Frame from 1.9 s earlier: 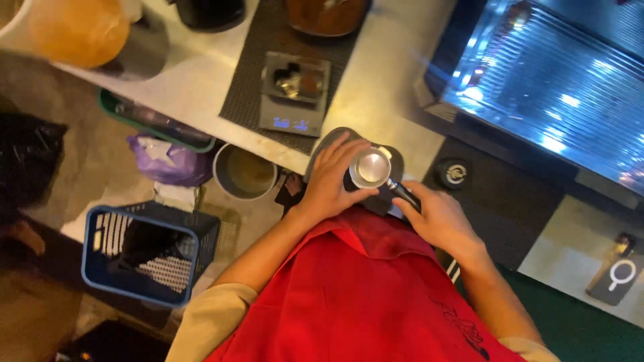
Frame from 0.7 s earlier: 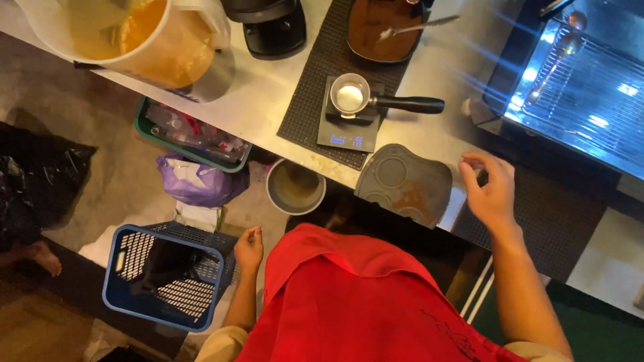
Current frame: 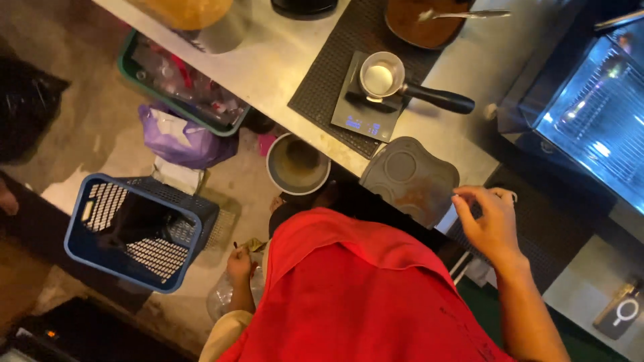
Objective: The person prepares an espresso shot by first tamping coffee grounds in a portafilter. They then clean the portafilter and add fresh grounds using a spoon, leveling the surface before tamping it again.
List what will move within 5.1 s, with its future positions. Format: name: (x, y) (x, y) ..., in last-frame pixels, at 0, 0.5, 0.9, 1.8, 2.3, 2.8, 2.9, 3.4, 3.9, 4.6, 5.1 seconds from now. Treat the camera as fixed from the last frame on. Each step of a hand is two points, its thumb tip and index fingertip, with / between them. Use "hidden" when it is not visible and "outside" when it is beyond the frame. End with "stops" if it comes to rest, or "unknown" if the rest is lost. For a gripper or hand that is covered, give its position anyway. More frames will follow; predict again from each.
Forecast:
yellow and gray cloth: (254, 245) (254, 245) (254, 245) (221, 190) (189, 137) (303, 66) (297, 57) (295, 65) stops
long metal spoon: (463, 15) (463, 15) (463, 15) (463, 15) (463, 15) (463, 15) (463, 15) (461, 4) (483, 2) (490, 11) (430, 80)
right hand: (455, 199)/(456, 195) (411, 185)/(409, 185) (405, 181)/(404, 180) (426, 224)/(425, 225) (425, 209)/(422, 208) (481, 88)/(494, 76) (493, 47)/(506, 46) (470, 15)/(465, 2) (489, 10)/outside (513, 6)/outside (442, 82)/(434, 82)

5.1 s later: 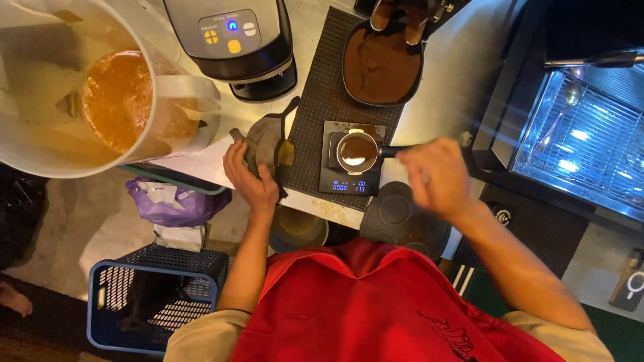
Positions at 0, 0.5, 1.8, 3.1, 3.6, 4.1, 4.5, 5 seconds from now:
portafilter with black handle: (380, 152) (380, 152) (380, 152) (382, 152) (406, 234) (423, 227) (424, 121) (405, 87)
metal dosing ring: (357, 152) (357, 152) (357, 152) (359, 151) (405, 215) (440, 211) (392, 136) (327, 154)
long metal spoon: (399, 154) (423, 77) (452, 97) (421, 66) stops
left hand: (261, 166)/(246, 144) (260, 164)/(246, 145) (261, 165)/(249, 146) (265, 176)/(243, 145) (371, 221)/(370, 194) (424, 233)/(450, 190) (401, 160)/(369, 99) (345, 168)/(311, 121)
right hand: (412, 159)/(404, 159) (440, 75)/(437, 67) (482, 102)/(484, 94) (393, 145)/(404, 167) (405, 250)/(402, 266) (422, 243)/(415, 266) (426, 159)/(422, 168) (412, 120)/(424, 104)

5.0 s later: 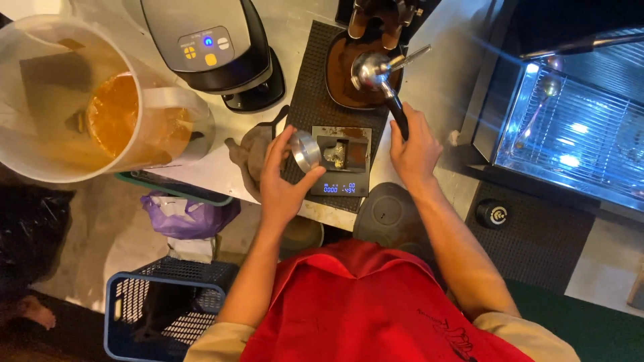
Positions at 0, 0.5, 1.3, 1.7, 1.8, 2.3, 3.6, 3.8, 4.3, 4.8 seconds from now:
portafilter with black handle: (383, 85) (361, 181) (364, 154) stops
metal dosing ring: (305, 151) (342, 159) (340, 151) stops
long metal spoon: (404, 60) (404, 60) (404, 60) (404, 60) (404, 60) (404, 60) (411, 68) (423, 63) (395, 118) (413, 76)
left hand: (325, 164)/(290, 121) (360, 183)/(343, 132) (328, 174)/(320, 117) (322, 173)/(293, 127) (295, 167)/(266, 138) (262, 152)/(240, 135) (253, 156)/(237, 137) stops
right hand: (393, 117)/(404, 101) (377, 204)/(369, 190) (375, 152)/(377, 155) (375, 193)/(375, 175) (367, 213)/(366, 187) (422, 90)/(442, 69) (427, 60)/(424, 54) (440, 57)/(438, 50) (419, 110)/(416, 103) (431, 81)/(432, 67)

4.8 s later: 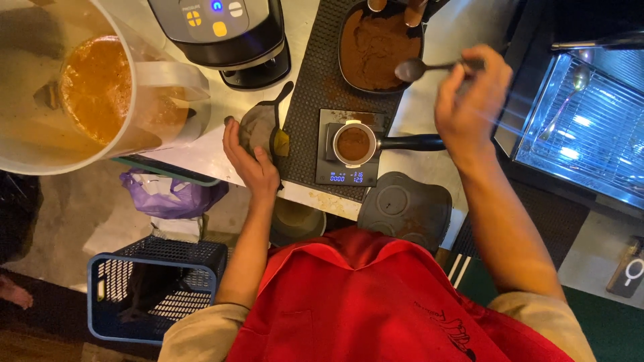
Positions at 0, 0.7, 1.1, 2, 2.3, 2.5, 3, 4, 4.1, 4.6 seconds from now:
long metal spoon: (441, 67) (440, 89) (420, 145) (420, 49) (441, 80) (424, 136) (427, 68) (441, 83) (430, 73) (417, 66)
right hand: (459, 73)/(463, 59) (470, 80)/(479, 69) (452, 159)/(454, 167) (444, 45)/(446, 36) (470, 74)/(478, 64) (469, 125)/(478, 119) (452, 68)/(456, 54) (471, 86)/(478, 78) (459, 73)/(462, 63) (443, 61)/(448, 49)

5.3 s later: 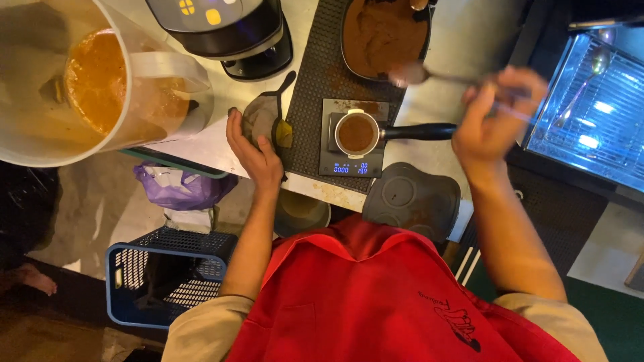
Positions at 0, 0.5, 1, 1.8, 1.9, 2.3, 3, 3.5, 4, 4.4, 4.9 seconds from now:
long metal spoon: (458, 80) (422, 55) (422, 55) (422, 55) (422, 55) (422, 55) (422, 55) (421, 54) (427, 46) (457, 90) (446, 112)
left hand: (258, 138)/(239, 115) (260, 140)/(238, 116) (431, 229)/(423, 207) outside outside (639, 278)/(642, 270) (288, 161)/(277, 149) (290, 136)/(275, 124) stops
right hand: (483, 90)/(498, 81) (451, 85)/(495, 51) (569, 240)/(564, 231) outside outside outside (466, 79)/(521, 49) (442, 56)/(434, 47) (455, 39)/(442, 37) (489, 93)/(472, 89) (489, 111)/(474, 105)

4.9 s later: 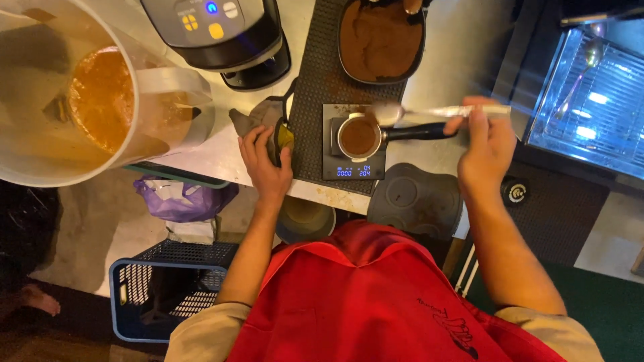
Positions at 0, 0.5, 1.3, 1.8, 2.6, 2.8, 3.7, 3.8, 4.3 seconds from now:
portafilter with black handle: (383, 135) (383, 135) (383, 135) (383, 135) (380, 139) (401, 160) (384, 243) stops
metal dosing ring: (359, 137) (359, 137) (359, 137) (359, 137) (355, 139) (377, 151) (389, 224) (389, 224) hidden
long metal spoon: (439, 112) (451, 85) (423, 61) (408, 58) stops
left hand: (287, 144)/(272, 130) (283, 147)/(272, 129) (283, 152)/(271, 139) outside (357, 309)/(346, 302) (354, 272)/(355, 268) (399, 262)/(425, 229) (396, 261)/(427, 231) (491, 221)/(528, 192)
right hand: (480, 109)/(465, 103) (489, 95)/(481, 84) (464, 65)/(486, 44) (412, 101)/(412, 89) (386, 132)/(416, 159) (411, 161)/(419, 184) (383, 260)/(372, 270) (384, 260)/(375, 271) (389, 261)/(388, 271)

